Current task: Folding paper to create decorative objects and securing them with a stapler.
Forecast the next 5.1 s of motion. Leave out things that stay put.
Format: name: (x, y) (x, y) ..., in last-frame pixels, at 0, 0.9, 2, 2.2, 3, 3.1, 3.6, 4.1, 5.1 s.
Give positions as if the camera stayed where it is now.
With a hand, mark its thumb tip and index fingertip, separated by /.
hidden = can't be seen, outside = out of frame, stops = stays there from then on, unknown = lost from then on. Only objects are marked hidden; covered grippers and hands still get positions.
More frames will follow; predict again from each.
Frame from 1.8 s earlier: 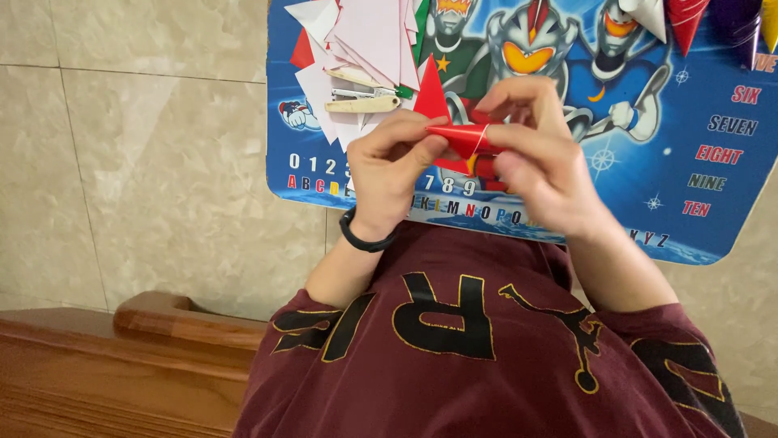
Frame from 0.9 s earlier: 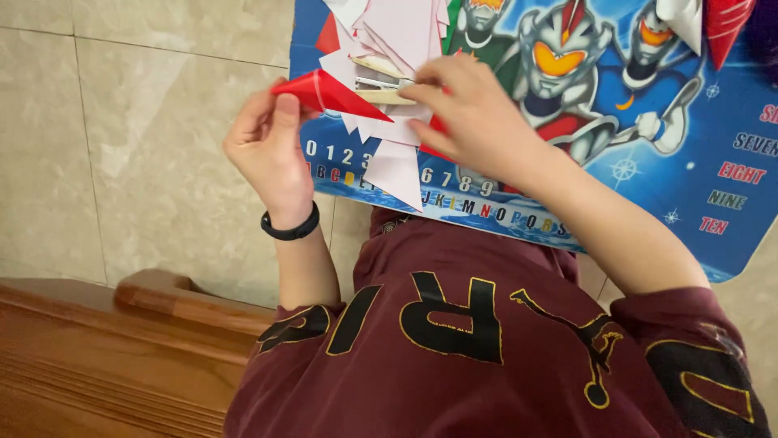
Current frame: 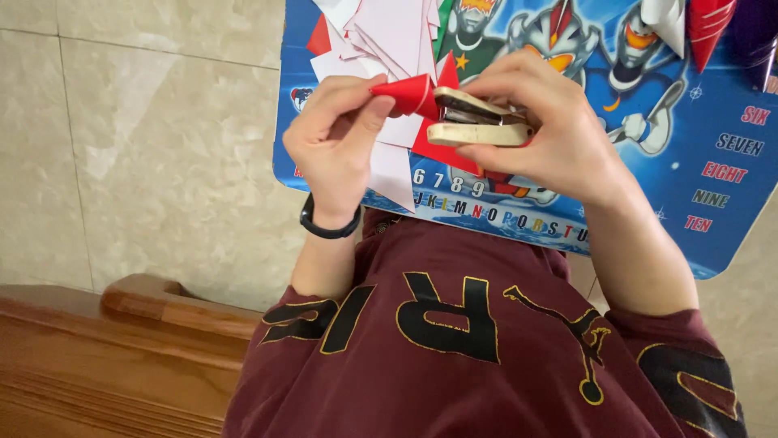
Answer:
cream stapler: (479, 120) (500, 135) (498, 123) (533, 144) (543, 149) (544, 149) (550, 152) stops
red paper cone: (410, 96) (462, 108) (459, 74) (467, 67) (566, 111) (548, 114) (525, 130) (521, 126) (528, 113)
stack of nested red paper cones: (708, 29) (708, 29) (708, 29) (708, 29) (708, 29) (708, 29) (708, 29) (708, 29) (691, 48)
left hand: (384, 100)/(375, 86) (442, 118)/(436, 102) (430, 78)/(435, 58) (407, 70)/(421, 39) (510, 142)/(521, 125) (506, 135)/(521, 114) (526, 95)/(532, 95) (515, 81)/(528, 102) (534, 146)/(520, 140)
right hand: (470, 152)/(470, 93) (483, 163)/(488, 106) (492, 144)/(503, 97) (527, 165)/(539, 121) (515, 159)/(538, 147) (520, 159)/(543, 152) (520, 178)/(532, 172) (522, 178)/(538, 153) (670, 65)/(686, 50)

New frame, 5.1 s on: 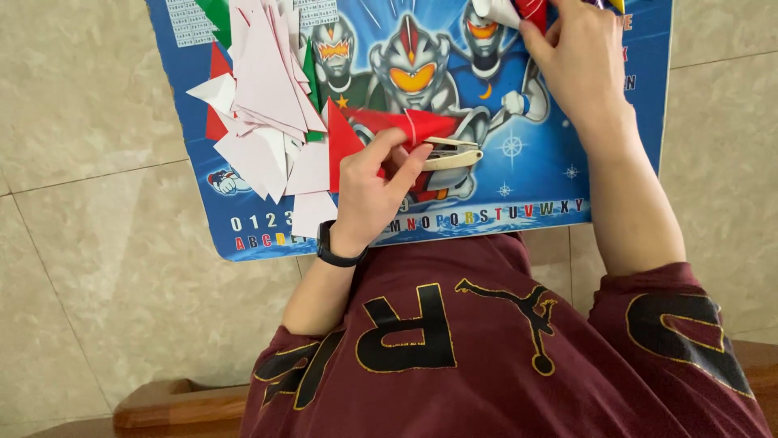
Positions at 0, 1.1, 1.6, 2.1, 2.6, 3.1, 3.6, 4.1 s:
cream stapler: (447, 155) (447, 155) (447, 155) (447, 155) (447, 155) (443, 132) (444, 120) (420, 127)
red paper cone: (407, 124) (399, 79) (403, 93) hidden hidden hidden hidden hidden
stack of nested red paper cones: (531, 11) (424, 69) (417, 92) (532, 2) (506, 5) stops
red paper triangle with white back: (342, 141) (342, 141) (342, 141) (342, 141) (308, 174) (292, 180) (254, 171) (181, 191)
left hand: (424, 151)/(412, 149) (421, 115)/(417, 96) (443, 133)/(443, 110) (361, 131)/(367, 107) (368, 193)/(355, 159) (347, 182)/(341, 173) (264, 165)/(257, 169) (166, 192)/(160, 186)
right hand: (531, 27)/(539, 10) (472, 105)/(477, 79) (465, 118)/(465, 93) (547, 31)/(553, 13) (516, 63)/(524, 38) (451, 153)/(440, 109) (356, 238)/(325, 183) (426, 151)/(418, 100)

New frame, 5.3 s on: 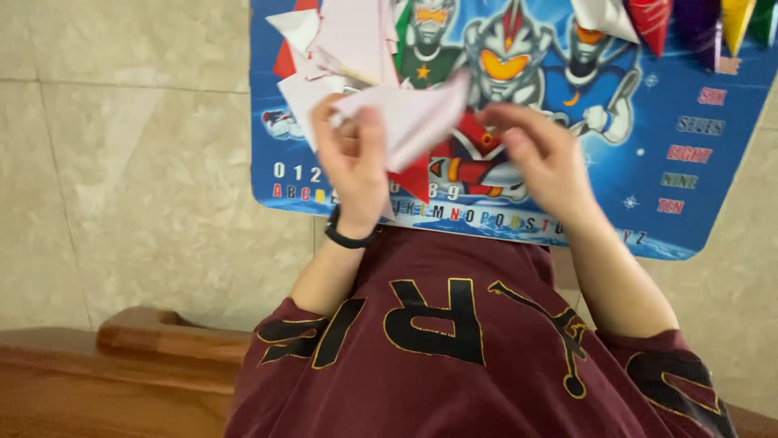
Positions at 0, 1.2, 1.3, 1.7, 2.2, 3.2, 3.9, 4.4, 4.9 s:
red paper triangle with white back: (407, 118) (513, 147) (509, 133) (501, 131) (510, 136) (508, 139) (517, 141) stops
left hand: (363, 116)/(340, 99) (488, 158)/(489, 148) (483, 151)/(489, 133) (488, 175)/(502, 153) (505, 153)/(515, 135) (499, 170)/(507, 154) (509, 138)/(506, 132) stops
right hand: (506, 133)/(491, 109) (557, 114)/(554, 109) (562, 126)/(567, 122) (545, 185)/(531, 145) (533, 158)/(535, 141) (550, 175)/(553, 164) (556, 164)/(555, 148) (544, 169)/(554, 153) (542, 170)/(554, 155)

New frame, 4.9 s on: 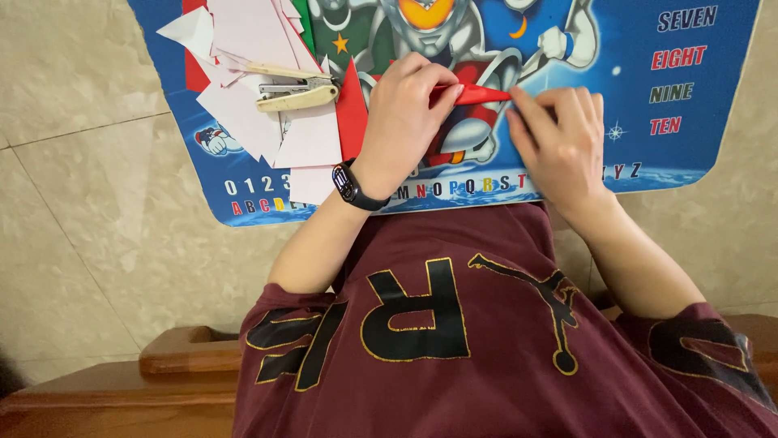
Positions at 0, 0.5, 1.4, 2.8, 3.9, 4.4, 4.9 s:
red paper triangle with white back: (470, 94) (472, 95) (469, 94) (458, 89) (462, 95) (450, 94) (451, 97)
left hand: (457, 88)/(450, 84) (461, 89)/(452, 83) (459, 84)/(448, 80) (466, 115)/(476, 93) (466, 117)/(486, 94) (467, 132)/(484, 98) (449, 140)/(470, 91)
right hand: (508, 116)/(515, 95) (515, 110)/(518, 103) (513, 108)/(516, 103) (520, 121)/(512, 95) (540, 130)/(535, 106) (508, 126)/(505, 100) (508, 128)/(509, 102)

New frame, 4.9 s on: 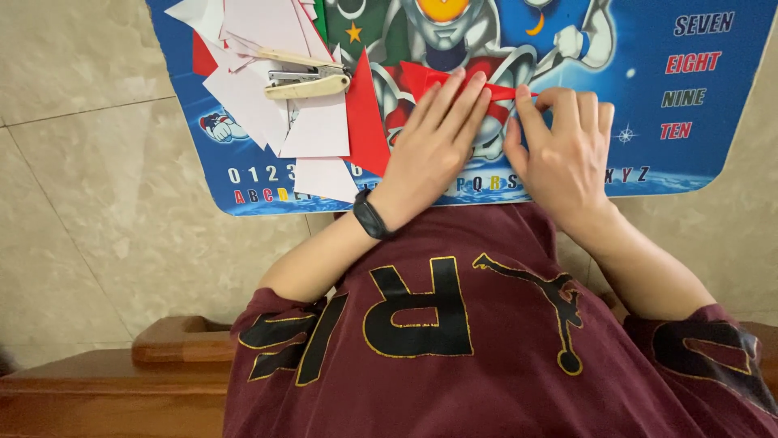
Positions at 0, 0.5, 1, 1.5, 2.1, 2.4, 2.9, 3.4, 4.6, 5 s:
red paper triangle with white back: (464, 89) (480, 90) (470, 89) (457, 81) (468, 83) (469, 85) (468, 79) (464, 85) (474, 91) (474, 97)
left hand: (459, 133)/(484, 83) (461, 107)/(481, 84) (456, 104)/(466, 74) (464, 115)/(476, 86) (471, 142)/(463, 81) (472, 144)/(481, 85) (477, 145)/(475, 84) (458, 153)/(445, 97) (456, 112)/(450, 60) (458, 119)/(464, 95)
right hand: (520, 123)/(522, 96) (529, 123)/(524, 94) (473, 152)/(479, 102) (474, 151)/(480, 99) (518, 141)/(542, 83) (575, 124)/(576, 87) (502, 130)/(504, 85) (525, 122)/(527, 77) (512, 103)/(521, 71) (482, 124)/(490, 90)

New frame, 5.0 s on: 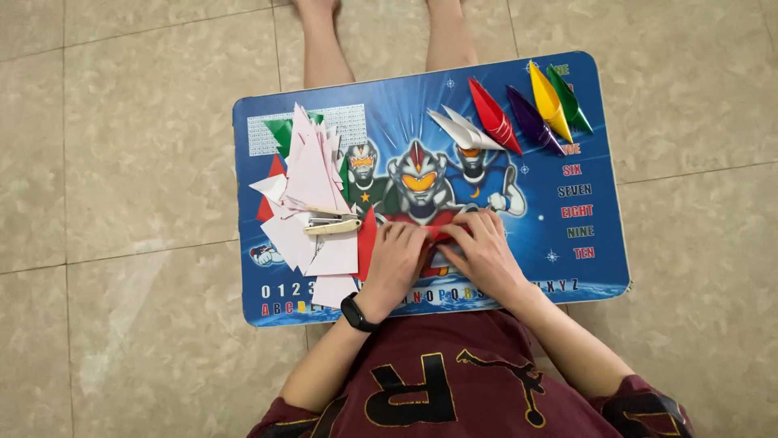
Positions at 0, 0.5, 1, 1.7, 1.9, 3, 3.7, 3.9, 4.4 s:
red paper triangle with white back: (434, 232) (431, 225) (431, 244) (444, 220) (433, 220) (436, 222) (437, 247) (447, 250) (443, 240)
left hand: (426, 247)/(427, 231) (421, 235)/(406, 215) (431, 244)/(425, 214) (434, 239)/(436, 217) (431, 235)/(430, 215) (420, 242)/(420, 228) (420, 253)/(429, 235) (427, 265)/(438, 244) (436, 253)/(434, 234)
right hand: (441, 249)/(443, 228) (446, 244)/(451, 234) (442, 246)/(440, 230) (446, 224)/(440, 211) (441, 229)/(434, 211) (437, 241)/(434, 238) (455, 240)/(448, 241) (460, 237)/(454, 241) (456, 241)/(445, 240)

